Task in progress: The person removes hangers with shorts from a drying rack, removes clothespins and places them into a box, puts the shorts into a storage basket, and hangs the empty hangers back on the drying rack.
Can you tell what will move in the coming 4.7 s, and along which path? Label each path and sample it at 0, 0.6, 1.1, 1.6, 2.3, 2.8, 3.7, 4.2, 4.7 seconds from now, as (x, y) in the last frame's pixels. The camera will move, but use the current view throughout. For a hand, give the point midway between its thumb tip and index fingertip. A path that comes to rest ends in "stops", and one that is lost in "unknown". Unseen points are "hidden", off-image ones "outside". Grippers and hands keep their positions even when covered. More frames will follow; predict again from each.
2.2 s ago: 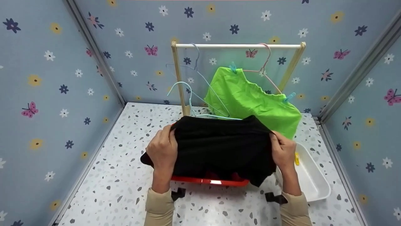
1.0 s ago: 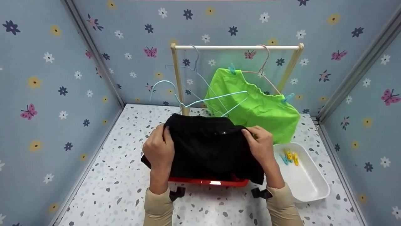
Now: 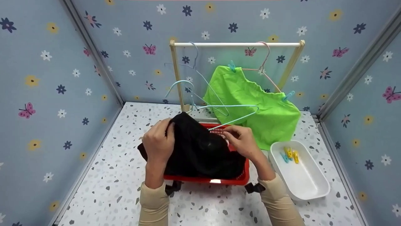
black shorts: (195, 151) (198, 153) (202, 155) (204, 155) (203, 155) (201, 157) (198, 156) stops
turquoise wire hanger: (204, 111) (212, 121) (221, 125) (244, 123) (271, 123) (279, 121) (284, 105) (263, 100) (249, 88)
left hand: (168, 118) (179, 122) (191, 122) (192, 121) (191, 121) (194, 126) (174, 102) (169, 80) (174, 77)
right hand: (219, 130) (245, 119) (244, 125) (269, 124) (299, 129) (306, 131) (305, 130) (283, 124) (264, 107)

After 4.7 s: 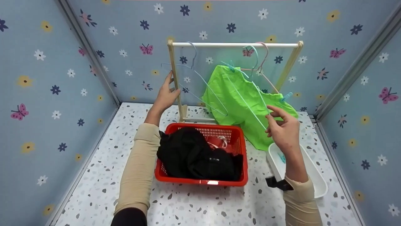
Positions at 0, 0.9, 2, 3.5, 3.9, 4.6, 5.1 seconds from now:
black shorts: (197, 157) (197, 157) (197, 157) (198, 158) (204, 158) (204, 164) (204, 164)
turquoise wire hanger: (247, 89) (229, 85) stops
left hand: (172, 77) (173, 81) (169, 104) (175, 144) (190, 136) (187, 134) (193, 144)
right hand: (263, 108) (236, 96) (247, 112) (218, 158) (214, 133) (196, 144) (197, 148)

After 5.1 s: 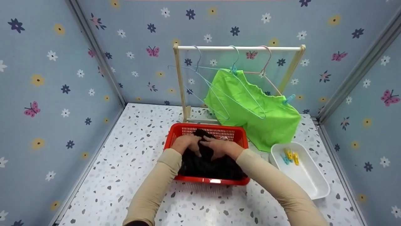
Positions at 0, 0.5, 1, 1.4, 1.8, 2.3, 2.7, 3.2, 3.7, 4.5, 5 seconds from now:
left hand: (196, 143) (197, 147) (196, 149) (191, 151) (188, 155) (191, 154) (193, 149) (192, 135) (190, 144) (174, 123) (170, 87)
right hand: (200, 148) (202, 148) (201, 148) (200, 149) (201, 148) (204, 148) (204, 147) (206, 141) (225, 148) (268, 142) (289, 114)

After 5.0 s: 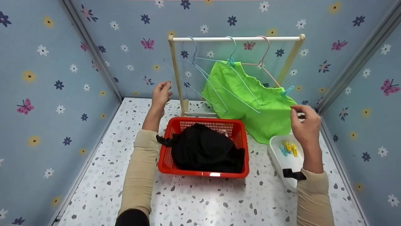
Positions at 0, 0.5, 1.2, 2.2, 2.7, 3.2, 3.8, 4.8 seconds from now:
neon green shorts: (251, 100) (251, 100) (246, 102) (265, 111) (289, 128) (275, 136) (257, 146) (213, 145)
pink wire hanger: (261, 65) (261, 65) (259, 65) (281, 63) (320, 76) (301, 86) (279, 97) (214, 95)
blue clothespin: (288, 91) (288, 91) (278, 97) (312, 104) (365, 128) (351, 129) (336, 130) (266, 111)
blue clothespin: (231, 62) (231, 62) (234, 58) (249, 57) (271, 66) (248, 81) (221, 98) (165, 110)
left hand: (166, 81) (167, 72) (174, 75) (173, 77) (173, 82) (167, 95) (167, 115) (162, 114)
right hand: (287, 106) (286, 92) (270, 100) (301, 107) (346, 128) unknown

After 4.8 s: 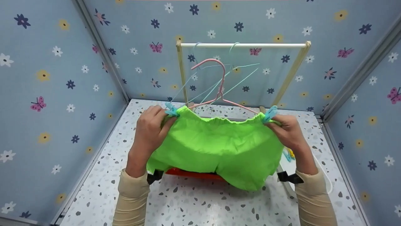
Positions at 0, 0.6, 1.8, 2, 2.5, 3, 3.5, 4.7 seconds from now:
neon green shorts: (217, 146) (212, 146) (215, 155) (214, 156) (214, 156) (214, 157) stops
pink wire hanger: (220, 97) (217, 101) (233, 123) (233, 124) (233, 126) (232, 127) stops
blue clothespin: (270, 114) (260, 111) (271, 122) (280, 124) (304, 133) (303, 138) (299, 145) (296, 153)
blue clothespin: (171, 110) (168, 111) (187, 129) (186, 131) (187, 133) stops
left hand: (168, 115) (159, 114) (175, 129) (174, 131) (175, 133) (175, 135) stops
right hand: (258, 119) (251, 119) (270, 123) (279, 125) (302, 132) (300, 133) (295, 139) (297, 134)

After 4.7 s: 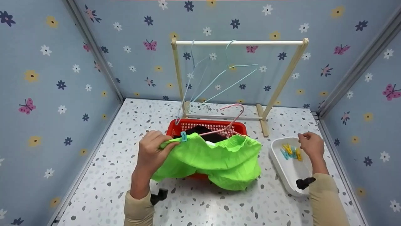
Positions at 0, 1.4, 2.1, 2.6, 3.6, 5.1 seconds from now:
neon green shorts: (210, 159) (220, 164) (221, 166) (220, 164) (223, 163) (223, 164)
pink wire hanger: (227, 129) (255, 131) (267, 136) (263, 133) (254, 138) (251, 137)
blue clothespin: (184, 136) (220, 143) (226, 149) (242, 144) (295, 144) (285, 153)
left hand: (172, 139) (202, 145) (208, 149) (205, 151) (203, 150) (202, 152)
right hand: (295, 132) (224, 138) (226, 146) (246, 139) (297, 133) (287, 135)

